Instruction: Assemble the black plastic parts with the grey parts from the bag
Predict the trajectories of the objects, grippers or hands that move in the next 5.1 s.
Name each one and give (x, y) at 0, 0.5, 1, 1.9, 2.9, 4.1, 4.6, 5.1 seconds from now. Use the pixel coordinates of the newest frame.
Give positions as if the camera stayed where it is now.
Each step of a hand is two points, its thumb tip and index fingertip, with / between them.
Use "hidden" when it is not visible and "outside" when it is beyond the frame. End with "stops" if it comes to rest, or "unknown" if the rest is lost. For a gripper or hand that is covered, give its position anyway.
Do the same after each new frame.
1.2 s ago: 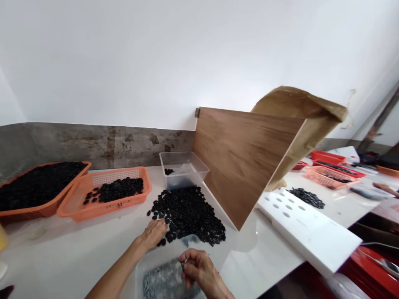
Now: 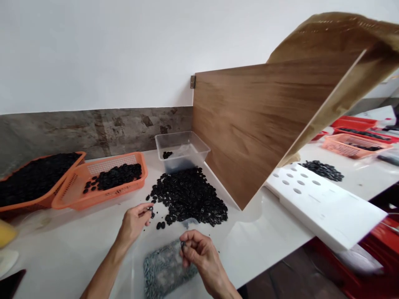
black oval plastic part: (183, 245) (190, 243) (185, 254) (165, 248) (158, 247) (158, 255) stops
left hand: (156, 213)/(157, 208) (160, 240)/(163, 244) (169, 255)/(166, 267) (165, 247)/(167, 253) (153, 251)/(158, 252) (154, 258)/(160, 258) (155, 257)/(160, 259) (155, 257)/(161, 263)
right hand: (182, 245)/(180, 241) (189, 244)/(187, 241) (184, 250)/(183, 248) (167, 246)/(162, 253) (158, 244)/(156, 250) (158, 252)/(157, 260) stops

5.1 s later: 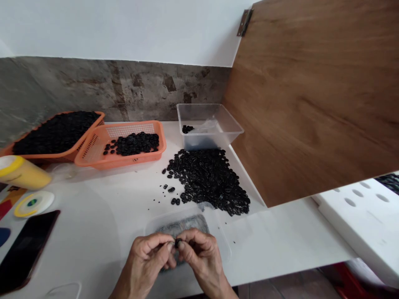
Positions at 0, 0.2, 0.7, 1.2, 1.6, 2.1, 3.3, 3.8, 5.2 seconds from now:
black oval plastic part: (177, 243) (177, 242) (177, 237) (185, 229) (185, 231) (185, 232) (174, 242) (176, 235) (177, 236)
left hand: (172, 243)/(178, 250) (171, 240)/(178, 246) (176, 237)/(179, 241) (178, 230)/(177, 229) (186, 237)/(182, 234) (177, 231)/(177, 232) (166, 239)/(174, 241) (171, 231)/(178, 233) (174, 233)/(176, 234)
right hand: (179, 243)/(175, 247) (178, 242)/(175, 247) (178, 239)/(173, 242) (186, 228)/(184, 233) (186, 232)/(183, 236) (186, 232)/(184, 237) (176, 241)/(180, 254) (178, 235)/(181, 249) (178, 234)/(178, 249)

